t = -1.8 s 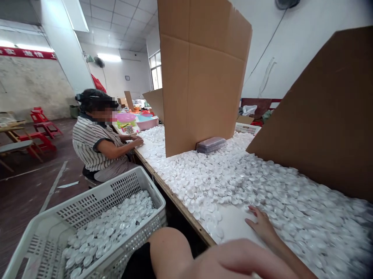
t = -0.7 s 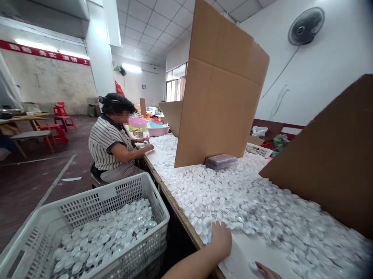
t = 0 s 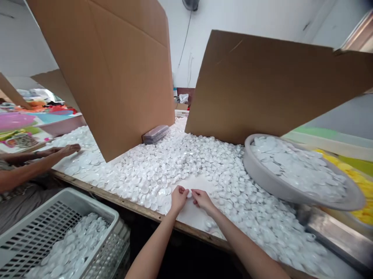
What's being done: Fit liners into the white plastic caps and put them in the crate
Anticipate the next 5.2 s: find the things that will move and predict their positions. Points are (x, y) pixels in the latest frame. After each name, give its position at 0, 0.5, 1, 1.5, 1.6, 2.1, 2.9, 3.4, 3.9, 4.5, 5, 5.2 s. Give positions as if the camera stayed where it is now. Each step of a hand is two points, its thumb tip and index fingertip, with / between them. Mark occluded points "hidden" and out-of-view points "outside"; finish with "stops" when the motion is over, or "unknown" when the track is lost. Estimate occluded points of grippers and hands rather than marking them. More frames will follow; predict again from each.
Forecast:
white plastic cap: (190, 194) (190, 195) (192, 195) (126, 199) hidden hidden hidden hidden hidden hidden hidden hidden
white plastic cap: hidden hidden hidden hidden hidden (193, 175) (193, 195) (195, 195) (196, 193) hidden hidden hidden
left hand: (187, 189)/(185, 191) (189, 184)/(187, 184) (189, 183)/(188, 182) (124, 190)/(120, 190) (92, 202)/(85, 203) (166, 189)/(161, 189) (190, 190)/(191, 193) (193, 184)/(192, 183) (192, 184)/(192, 182) (129, 188)/(125, 190) (169, 206)/(171, 199) (169, 205)/(171, 200)
right hand: (193, 192)/(190, 192) (190, 197)/(191, 195) (190, 197)/(194, 196) (194, 179)/(195, 178) (196, 177)/(197, 175) (194, 177)/(194, 177) (195, 194)/(195, 195) (194, 195)/(195, 195) (193, 196)/(199, 197) (197, 186)/(195, 183) (194, 187)/(191, 185) (192, 200)/(189, 197)

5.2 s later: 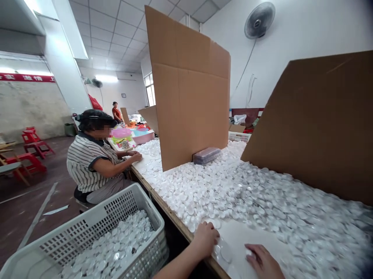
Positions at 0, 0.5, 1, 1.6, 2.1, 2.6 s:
round white cap liner: hidden (241, 245) (246, 261) (244, 258) hidden hidden
left hand: (217, 243)/(220, 239) (239, 240)/(239, 241) (246, 267)/(245, 264) (241, 263)/(243, 252) (248, 240)/(243, 235) (247, 241)/(245, 234)
right hand: (250, 256)/(245, 249) (258, 251)/(253, 253) (251, 258)/(247, 250) (250, 262)/(245, 255) (248, 260)/(247, 254) (248, 262)/(252, 263)

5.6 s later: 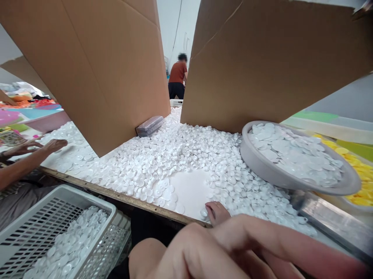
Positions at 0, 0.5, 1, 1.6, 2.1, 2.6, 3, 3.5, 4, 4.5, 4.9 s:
white plastic cap: hidden hidden hidden hidden (187, 187) (187, 188) (187, 187) (190, 186) (190, 187) (117, 198) hidden
right hand: (208, 207)/(205, 207) (209, 208)/(205, 206) (210, 205)/(206, 204) (206, 170)/(203, 169) (190, 188)/(186, 184) (188, 185)/(186, 183) (187, 183)/(187, 183) (189, 188)/(189, 185) (189, 188)/(192, 188) (194, 175)/(193, 172) (191, 179)/(190, 174)

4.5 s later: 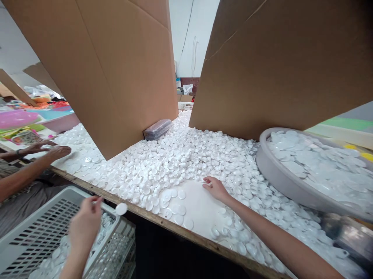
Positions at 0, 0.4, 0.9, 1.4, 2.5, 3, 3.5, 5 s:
white plastic cap: hidden (199, 185) (199, 198) (199, 200) (194, 198) hidden hidden hidden
left hand: (103, 202)/(96, 203) (180, 198)/(180, 191) (196, 195)/(196, 195) (198, 192)/(196, 195) (191, 190)/(190, 191) (115, 204)/(117, 198) (179, 202)/(175, 197) (195, 200)/(195, 200)
right hand: (203, 186)/(203, 182) (201, 190)/(199, 184) (202, 207)/(199, 196) (200, 201)/(201, 198) (196, 200)/(196, 197) (195, 183)/(193, 178) unknown

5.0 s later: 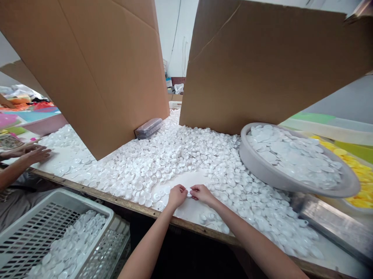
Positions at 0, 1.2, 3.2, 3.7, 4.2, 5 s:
left hand: (186, 191)/(186, 191) (190, 180)/(189, 181) unknown

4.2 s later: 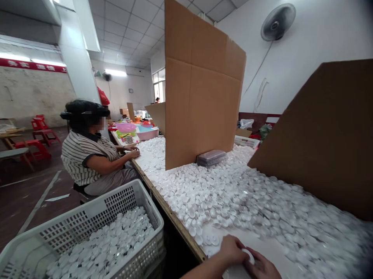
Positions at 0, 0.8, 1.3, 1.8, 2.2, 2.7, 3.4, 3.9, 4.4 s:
white plastic cap: hidden hidden hidden hidden hidden hidden (260, 253) (253, 260) (255, 258)
left hand: (247, 257)/(243, 248) (251, 250)/(246, 250) (253, 237)/(246, 235) (252, 238)/(250, 236) (255, 241)/(251, 240) (149, 196)/(144, 193) (230, 228)/(229, 237) (249, 248)/(244, 250) (251, 239)/(250, 237)

